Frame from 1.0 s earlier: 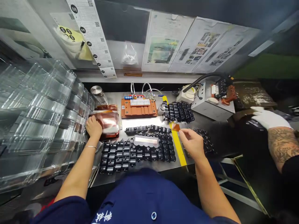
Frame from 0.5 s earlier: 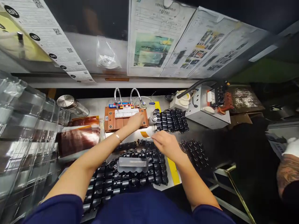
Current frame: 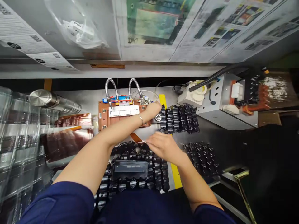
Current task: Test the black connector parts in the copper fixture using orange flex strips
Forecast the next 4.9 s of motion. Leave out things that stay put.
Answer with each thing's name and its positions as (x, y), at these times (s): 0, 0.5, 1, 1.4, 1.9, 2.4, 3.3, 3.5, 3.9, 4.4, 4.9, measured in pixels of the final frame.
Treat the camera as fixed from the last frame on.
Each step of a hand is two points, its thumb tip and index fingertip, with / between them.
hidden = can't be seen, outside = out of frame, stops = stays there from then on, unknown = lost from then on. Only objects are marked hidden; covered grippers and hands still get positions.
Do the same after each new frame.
orange flex strip: (136, 138) (124, 115) (123, 112) (124, 113) (122, 113) (122, 113) hidden hidden hidden hidden hidden
black connector part with gray face: (125, 149) (125, 149) (125, 149) (125, 149) (119, 148) (125, 126) (125, 113) (124, 119) (114, 158) hidden hidden
right hand: (149, 143)/(144, 144) (138, 116)/(140, 115) (137, 113)/(139, 115) (137, 113)/(139, 115) (117, 150)/(115, 144) (127, 125)/(129, 128) (147, 104)/(148, 102) (134, 124)/(137, 114) (110, 184)/(107, 175) (49, 212)/(56, 192) (76, 149)/(87, 141)

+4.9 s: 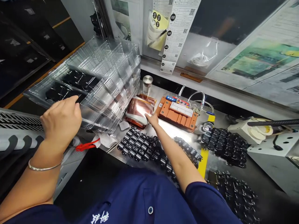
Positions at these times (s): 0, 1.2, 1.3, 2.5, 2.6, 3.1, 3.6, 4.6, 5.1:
orange flex strip: hidden (145, 107) (147, 106) (148, 108) (149, 109) (176, 123) (206, 130) (185, 108) (186, 109)
black connector part with gray face: (64, 94) (80, 93) (80, 93) (80, 93) (80, 93) hidden hidden hidden hidden
left hand: (80, 107)/(82, 96) (136, 118)/(142, 115) (139, 120)/(144, 117) (148, 121)/(149, 123) (148, 121)/(148, 123) (134, 114)/(133, 116) (209, 115)/(208, 117) (176, 108)/(172, 108) (176, 108)/(170, 106)
right hand: (146, 114)/(151, 114) (154, 110)/(153, 113) (152, 111)/(151, 114) (148, 120)/(146, 123) (149, 120)/(148, 122) (191, 126)/(189, 128) (204, 135)/(199, 133) (193, 117)/(193, 118) (192, 116)/(194, 118)

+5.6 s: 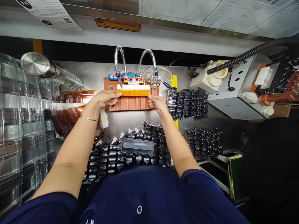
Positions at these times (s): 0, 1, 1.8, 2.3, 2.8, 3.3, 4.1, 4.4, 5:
black connector part with gray face: (153, 128) (153, 128) (153, 128) (154, 129) (136, 107) (134, 94) (134, 116) (132, 130) outside
left hand: (122, 96)/(118, 98) (119, 95)/(116, 97) (119, 94)/(115, 96) (112, 103)/(112, 105) (131, 116)/(132, 112) (127, 101)/(129, 98) (121, 126)/(115, 117) (112, 157)/(120, 157) unknown
right hand: (148, 95)/(151, 99) (149, 96)/(151, 98) (148, 94)/(151, 97) (160, 134)/(157, 127) (136, 109)/(139, 112) (166, 89)/(167, 86) (151, 120)/(149, 110) (125, 156)/(122, 149) (162, 94)/(161, 91)

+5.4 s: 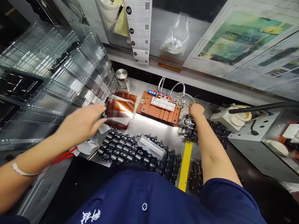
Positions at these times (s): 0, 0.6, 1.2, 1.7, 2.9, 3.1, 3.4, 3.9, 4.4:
orange flex strip: hidden (121, 108) (121, 108) (123, 110) (127, 129) (128, 125) (123, 116) (125, 129) (120, 124)
blue-handled valve lever: (192, 106) (189, 108) (186, 109) (193, 105) (186, 110) (186, 110) (193, 105) (189, 109) (190, 109)
left hand: (108, 120)/(109, 108) (120, 122)/(122, 118) (120, 121)/(122, 115) (114, 118)/(118, 116) (110, 143)/(118, 137) (115, 131)/(119, 130) (111, 121)/(107, 119) (113, 127)/(112, 122) (121, 133)/(123, 132)
right hand: (189, 106)/(191, 108) (157, 118)/(158, 122) (176, 110)/(176, 112) (191, 109)/(192, 108) (126, 131)/(128, 130) (136, 127)/(137, 127) (190, 107)/(192, 106) (182, 111)/(185, 112) (119, 132)/(119, 133)

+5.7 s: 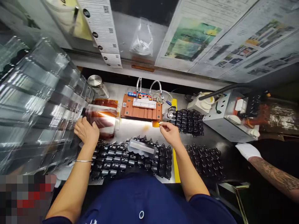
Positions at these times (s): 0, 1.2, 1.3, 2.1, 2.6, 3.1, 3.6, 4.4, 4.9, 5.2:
orange flex strip: (156, 124) (145, 105) (146, 104) (145, 103) (144, 104) (144, 104) hidden hidden hidden hidden
black connector part with gray face: (142, 148) (142, 148) (142, 148) (142, 148) (141, 145) (142, 114) (144, 106) (143, 116) (132, 132) (70, 127)
left hand: (95, 121)/(88, 116) (136, 105)/(134, 106) (136, 104)/(134, 105) (135, 103)/(132, 103) (133, 138)/(132, 131) (135, 119)/(131, 109) (138, 109)/(141, 107) (137, 119)/(131, 112) (115, 151)/(124, 148) (21, 168)/outside
right hand: (160, 127)/(158, 126) (156, 110)/(157, 110) (156, 109)/(156, 110) (155, 108)/(156, 109) (145, 156)/(147, 141) (150, 122)/(151, 110) (167, 103)/(167, 103) (153, 124)/(155, 114) (134, 143)/(131, 139) (113, 163)/(108, 152)

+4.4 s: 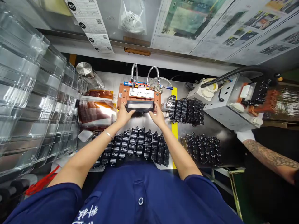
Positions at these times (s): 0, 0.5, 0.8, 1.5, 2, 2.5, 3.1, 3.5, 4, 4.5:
orange flex strip: hidden hidden hidden (95, 111) (95, 111) (95, 111) (103, 120) (143, 115) (150, 115) (147, 107)
black connector part with gray face: (140, 106) (128, 123) (51, 120) outside outside outside outside outside hidden hidden
left hand: (133, 110)/(127, 102) (109, 142)/(117, 139) outside (62, 146)/(69, 140) (95, 122)/(92, 115) (87, 116)/(88, 115) (93, 122)/(97, 124) (83, 110)/(84, 109) (169, 94)/(170, 96) (166, 98)/(162, 103)
right hand: (150, 114)/(152, 104) (131, 134)/(127, 130) (106, 155)/(101, 144) (97, 124)/(97, 121) (110, 113)/(115, 112) (106, 112)/(109, 109) (106, 119)/(107, 123) (149, 114)/(148, 113) (159, 120)/(155, 120) (160, 105)/(158, 106)

